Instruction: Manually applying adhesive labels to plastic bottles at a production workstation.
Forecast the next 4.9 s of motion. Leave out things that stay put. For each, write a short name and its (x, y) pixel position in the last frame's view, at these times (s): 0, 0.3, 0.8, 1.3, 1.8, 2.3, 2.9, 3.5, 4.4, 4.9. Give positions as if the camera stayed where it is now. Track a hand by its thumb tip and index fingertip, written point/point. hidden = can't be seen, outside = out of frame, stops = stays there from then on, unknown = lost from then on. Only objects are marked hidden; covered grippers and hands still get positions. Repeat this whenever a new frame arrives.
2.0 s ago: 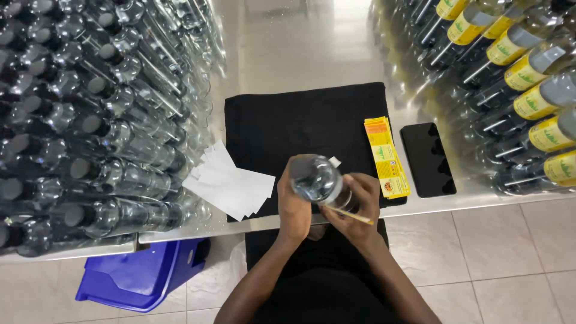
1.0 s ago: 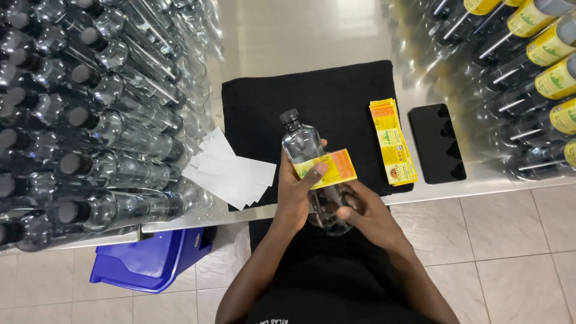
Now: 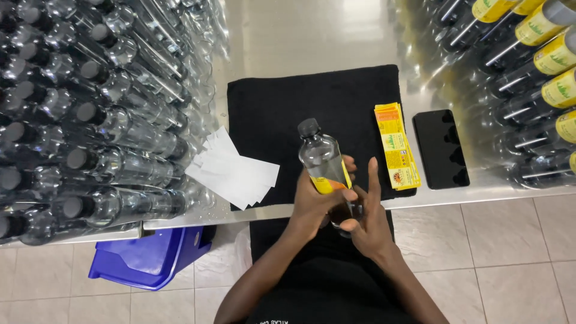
clear plastic bottle with black cap: (329, 176) (330, 173) (330, 173) (351, 177) (431, 172) (507, 52) (498, 46) hidden hidden (492, 35)
yellow adhesive label: (328, 184) (333, 182) (335, 182) (349, 189) (404, 167) (502, 51) (502, 41) hidden hidden hidden
left hand: (358, 195)/(335, 147) (351, 180)/(328, 140) (351, 172)/(324, 127) (375, 208)/(364, 169) (432, 199)/(418, 141) (387, 256)/(409, 255) outside (232, 223)/(236, 223) (221, 221)/(229, 223) (270, 231)/(280, 232)
right hand: (343, 228)/(374, 165) (338, 229)/(383, 169) (332, 227)/(377, 172) (341, 225)/(377, 171) (396, 188)/(418, 172) (474, 69)/(500, 56) (473, 60)/(505, 62) (304, 67)/(312, 56) unknown

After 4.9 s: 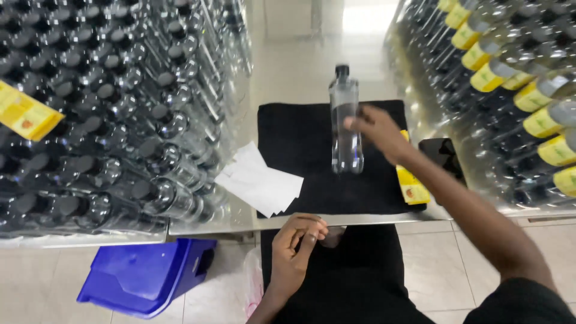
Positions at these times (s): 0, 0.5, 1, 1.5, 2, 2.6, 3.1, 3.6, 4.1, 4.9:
clear plastic bottle with black cap: (346, 121) (342, 159) stops
yellow adhesive label: hidden hidden hidden (406, 151) (407, 154) (405, 202) (395, 192) (395, 195) (398, 211) (424, 191)
white label backing strip: hidden hidden hidden hidden hidden (406, 202) (392, 191) (396, 197) (364, 181) (409, 213)
left hand: (314, 226)/(322, 229) (332, 172)/(330, 153) (333, 170)/(334, 152) (330, 169)/(329, 153) (351, 183)/(357, 167) (385, 190)/(379, 175) (385, 195)/(380, 182) (390, 193)/(389, 190) (349, 168)/(345, 161) (369, 208)/(374, 199)
right hand: (345, 120)/(343, 116) (340, 148)/(350, 135) (347, 153)/(352, 138) (393, 185)/(395, 168) (406, 196)/(405, 182) (453, 217)/(454, 212) (385, 202)/(394, 183) (395, 202)/(399, 193) (409, 231)/(405, 221) (452, 198)/(448, 196)

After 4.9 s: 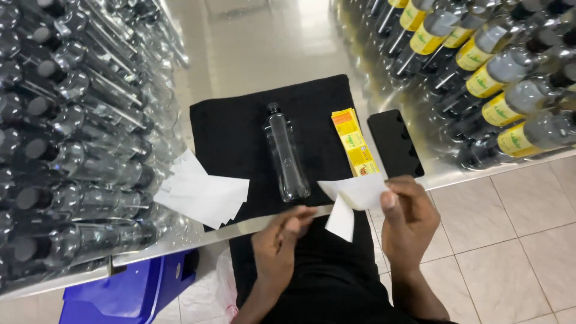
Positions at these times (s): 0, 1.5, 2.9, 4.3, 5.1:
yellow adhesive label: (356, 190) (330, 153) (290, 158) (284, 136) (285, 137)
white label backing strip: (341, 217) (225, 194) (207, 195) stops
left hand: (294, 221)/(304, 208) (212, 181)/(218, 179) (263, 164)/(262, 164) (258, 137)/(256, 143) (260, 138)/(258, 144)
right hand: (381, 197)/(380, 191) (355, 202)/(353, 199) (307, 153)/(312, 157) (301, 135)/(304, 134) (301, 134)/(305, 133)

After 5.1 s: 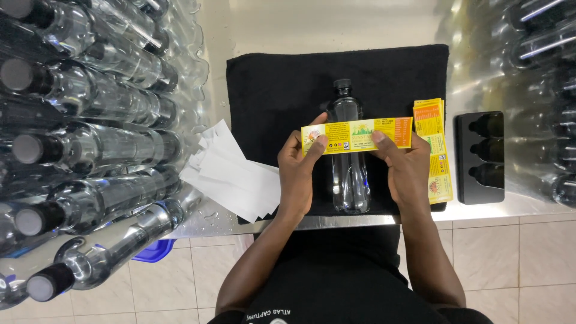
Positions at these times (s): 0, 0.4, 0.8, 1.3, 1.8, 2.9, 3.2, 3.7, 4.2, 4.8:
clear plastic bottle with black cap: (348, 148) (348, 148) (348, 148) (352, 148) (394, 183) (355, 192) (356, 213) (355, 209) (357, 202) (353, 204)
yellow adhesive label: (356, 136) (357, 135) (357, 136) (365, 148) (408, 209) (378, 232) (383, 255) (374, 230) (367, 226) (361, 222)
left hand: (328, 139)/(319, 140) (329, 139)/(319, 142) (333, 138)/(324, 144) (346, 148)/(337, 152) (389, 211)/(361, 176) (322, 207)/(346, 153) (364, 258)/(363, 160) (388, 243)/(340, 153) (399, 238)/(359, 168) (401, 230)/(366, 174)
right hand: (376, 134)/(379, 129) (375, 135)/(377, 130) (367, 135)/(374, 132) (371, 144)/(376, 137) (377, 217)/(372, 174) (344, 216)/(378, 187) (337, 239)/(367, 200) (359, 258)/(349, 210) (349, 252)/(368, 204) (353, 236)/(380, 200)

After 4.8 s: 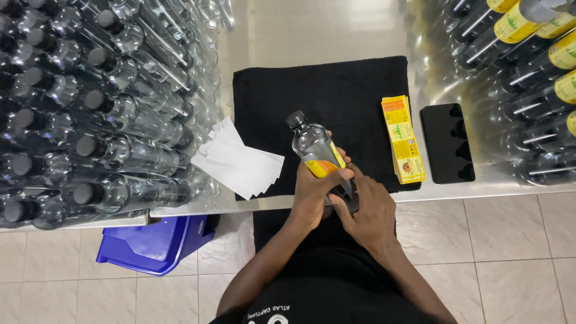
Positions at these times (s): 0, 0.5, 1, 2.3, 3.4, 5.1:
clear plastic bottle with black cap: (323, 162) (320, 165) (322, 165) (536, 64) (525, 56) (525, 56)
yellow adhesive label: (324, 166) (326, 167) (325, 163) (532, 66) (528, 54) (528, 54)
black smartphone: (447, 143) (447, 143) (447, 143) (447, 143) (439, 134) hidden
left hand: (355, 169)/(333, 140) (325, 154)/(321, 133) (352, 165)/(333, 142) (375, 191)/(361, 148) (347, 187)/(341, 159) (218, 182)/(239, 206)
right hand: (328, 196)/(349, 166) (325, 198)/(351, 166) (329, 195)/(354, 166) (488, 87)/(540, 75) (424, 144)/(467, 116) unknown

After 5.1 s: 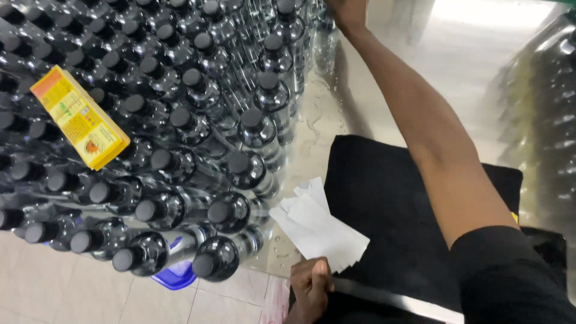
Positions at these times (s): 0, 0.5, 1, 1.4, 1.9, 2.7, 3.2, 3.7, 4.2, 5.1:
clear plastic bottle with black cap: hidden (452, 115) (454, 247) (437, 239) (451, 245) (465, 247) stops
yellow adhesive label: hidden hidden hidden hidden (523, 266) (514, 254) (501, 283) (520, 313) outside (468, 300)
left hand: (321, 262)/(330, 290) (347, 318)/outside (428, 277)/(415, 243) (427, 261)/(416, 229) (428, 261)/(419, 229) (431, 279)/(429, 255) (489, 294)/(472, 247) (500, 308)/(491, 292) (492, 318)/(485, 306) (456, 281)/(431, 243)

